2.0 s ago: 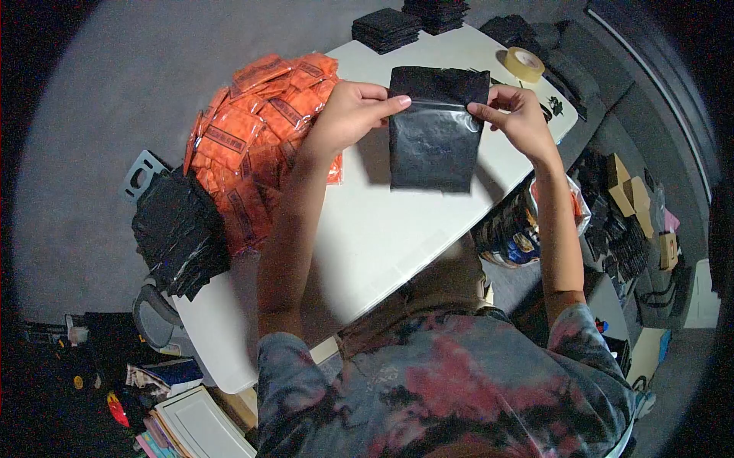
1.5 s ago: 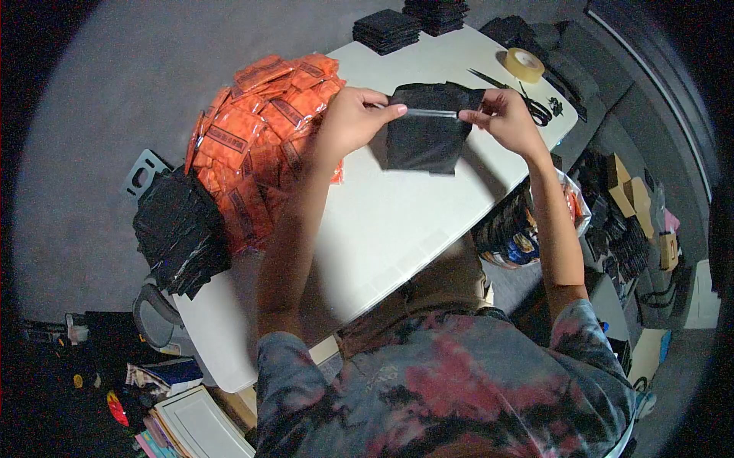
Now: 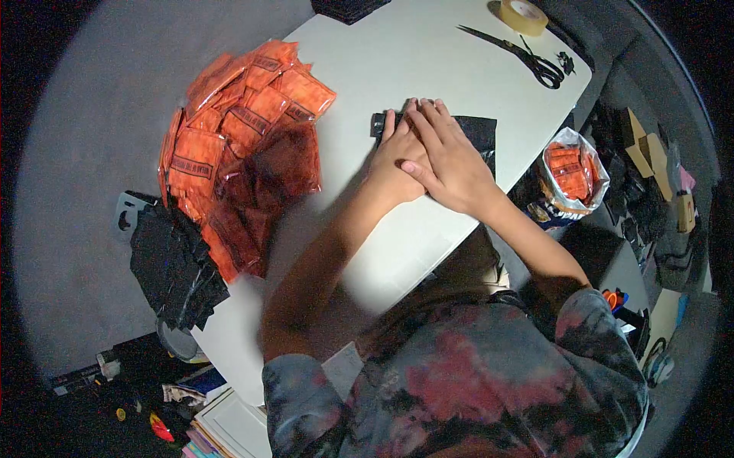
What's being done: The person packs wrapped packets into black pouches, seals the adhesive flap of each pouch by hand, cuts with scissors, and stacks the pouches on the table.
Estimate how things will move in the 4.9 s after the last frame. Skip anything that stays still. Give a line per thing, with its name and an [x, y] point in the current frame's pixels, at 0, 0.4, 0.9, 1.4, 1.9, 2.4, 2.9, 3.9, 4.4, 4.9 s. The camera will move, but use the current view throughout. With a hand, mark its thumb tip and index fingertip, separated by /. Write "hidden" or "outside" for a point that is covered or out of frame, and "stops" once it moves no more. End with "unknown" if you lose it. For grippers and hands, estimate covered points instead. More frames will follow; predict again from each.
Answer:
filled black plastic pouch: [442, 143] [435, 142] [438, 149] [397, 154] [399, 155] [404, 167] [403, 168] [399, 174] stops
left hand: [445, 164]/[445, 116] [438, 147]/[436, 111] [421, 114]/[413, 108] [355, 130]/[357, 134] [362, 144]/[349, 128] [360, 152]/[366, 134] [356, 163]/[364, 149] [364, 174]/[363, 152] [411, 145]/[389, 115] [392, 176]/[378, 140]
right hand: [401, 166]/[422, 108] [411, 173]/[436, 107] [502, 154]/[513, 161] [423, 117]/[428, 128] [425, 124]/[445, 118] [435, 138]/[418, 118] [443, 146]/[429, 135] [393, 162]/[381, 132] [408, 180]/[397, 155] [399, 175]/[386, 136]

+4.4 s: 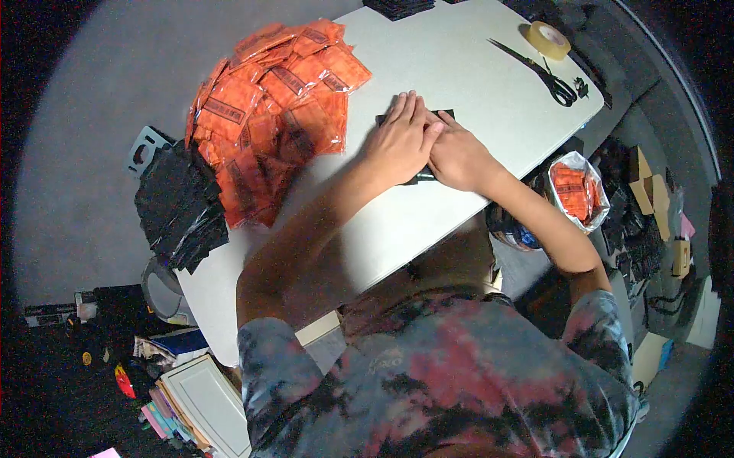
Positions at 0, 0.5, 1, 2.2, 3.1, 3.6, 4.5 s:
left hand: [432, 124]/[417, 97] [411, 148]/[404, 115] [403, 144]/[407, 121] [403, 157]/[399, 119] [400, 167]/[398, 127] [397, 151]/[400, 130] [397, 150]/[402, 133]
right hand: [424, 156]/[417, 134] [418, 148]/[412, 114] [438, 144]/[425, 114] [415, 153]/[413, 113] [418, 171]/[423, 119] [441, 152]/[436, 124] [474, 231]/[456, 234]

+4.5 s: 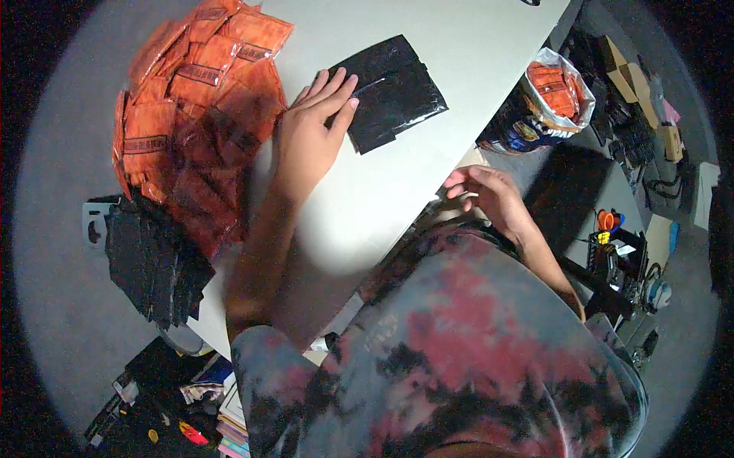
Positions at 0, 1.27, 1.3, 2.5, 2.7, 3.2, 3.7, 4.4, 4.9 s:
filled black plastic pouch: [387, 94] [382, 95] [381, 96] [384, 94] [384, 94] [383, 93] [385, 94] [371, 99] [351, 66]
strip of clear tape: hidden [442, 130] [435, 121] [380, 75] [380, 75] [378, 75] [374, 75] hidden hidden
left hand: [353, 102]/[352, 79] [351, 104]/[354, 84] [351, 104]/[354, 85] [358, 103]/[355, 89] [359, 103]/[354, 90] [359, 103]/[354, 89] [356, 111]/[367, 91] [356, 111]/[364, 90] [278, 83]/[265, 57]
right hand: [473, 167]/[452, 175] [465, 142]/[466, 137] [463, 134]/[465, 127] [394, 65]/[392, 65] [395, 65]/[392, 66] [394, 66]/[392, 67] [388, 70]/[396, 70] [395, 139]/[378, 64] [385, 76]/[396, 75]

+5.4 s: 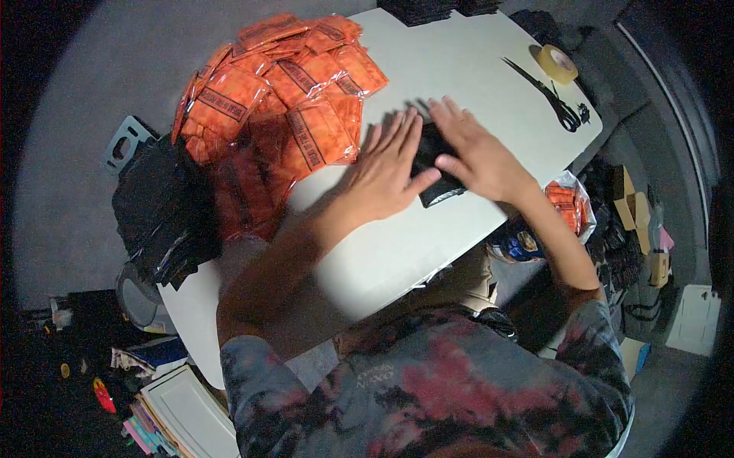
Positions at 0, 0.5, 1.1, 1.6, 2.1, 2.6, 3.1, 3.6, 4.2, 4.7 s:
filled black plastic pouch: [434, 160] [426, 155] [435, 134] [444, 180] [438, 174] [451, 177] [447, 173] [436, 119] outside outside
left hand: [435, 173]/[414, 116] [437, 193]/[411, 126] [401, 153]/[394, 105] [433, 166]/[420, 120] [450, 214]/[424, 137] [426, 165]/[409, 122] [428, 172]/[416, 138] [403, 131]/[401, 112] [410, 145]/[405, 117] [410, 143]/[406, 115]
right hand: [440, 159]/[439, 107] [426, 181]/[424, 124] [430, 146]/[465, 116] [430, 224]/[428, 156] [431, 224]/[434, 145] [496, 174]/[500, 172] [489, 176]/[491, 171] [486, 134]/[481, 129] outside outside

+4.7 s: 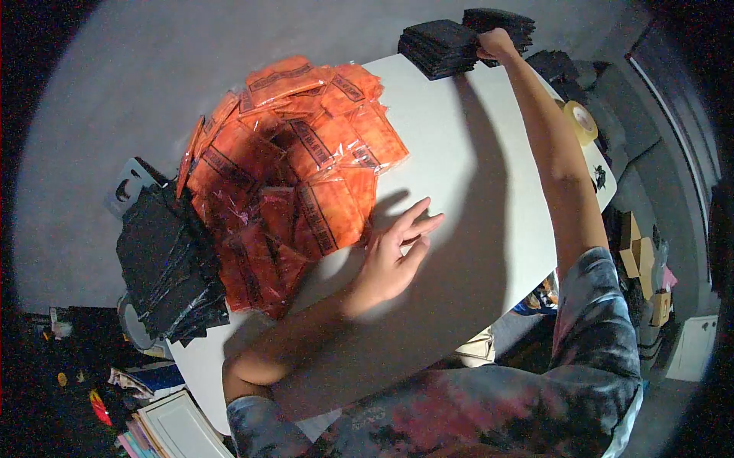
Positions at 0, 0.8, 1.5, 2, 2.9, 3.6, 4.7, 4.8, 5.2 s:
flat empty black pouch: hidden hidden hidden hidden [275, 203] [478, 238] [478, 250] [479, 249] [463, 251]
left hand: [428, 236]/[426, 201] [430, 244]/[430, 197] [426, 253]/[425, 205] [430, 264]/[449, 232] [444, 286]/[444, 260] [446, 267]/[449, 236] [441, 286]/[444, 222] [440, 286]/[444, 222] [438, 283]/[436, 220]
right hand: [473, 36]/[476, 45] [412, 28]/[450, 26] [418, 28]/[425, 26] [215, 118]/[219, 109] [353, 208]/[342, 199] [465, 263]/[471, 220] [579, 221]/[546, 185] [534, 246]/[526, 195] [482, 272]/[489, 215]

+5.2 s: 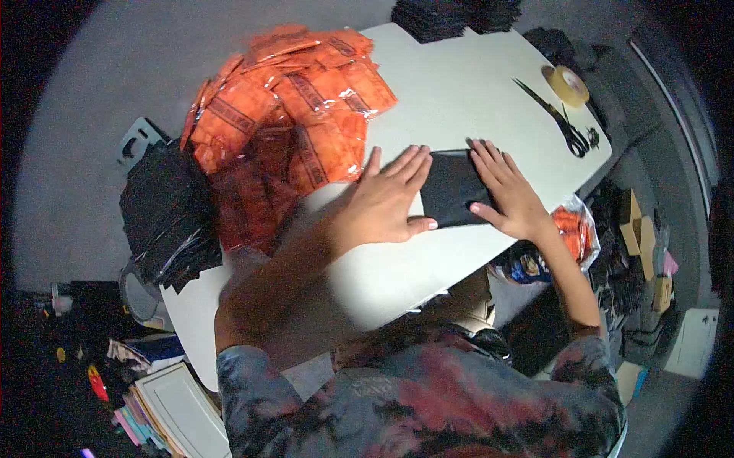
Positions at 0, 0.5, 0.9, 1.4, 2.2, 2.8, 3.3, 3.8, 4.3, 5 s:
flat empty black pouch: [452, 189] [470, 190] [475, 192] [467, 185] [484, 199] [496, 209] [495, 212] [498, 211] [503, 212] [504, 212]
large black scissors: [557, 117] [561, 120] [557, 119] [550, 115] [567, 249] [528, 304] [530, 303] [533, 295] stops
left hand: [428, 219]/[422, 155] [432, 221]/[430, 150] [458, 203]/[468, 165] [501, 203]/[489, 154] unknown
right hand: [471, 207]/[476, 151] [575, 142]/[574, 128] [580, 146]/[577, 134] [574, 147]/[572, 133] [558, 297]/[564, 288] [542, 342]/[516, 334] [532, 344]/[518, 332] [542, 335]/[524, 326] [531, 337]/[524, 328] [522, 337]/[522, 333]

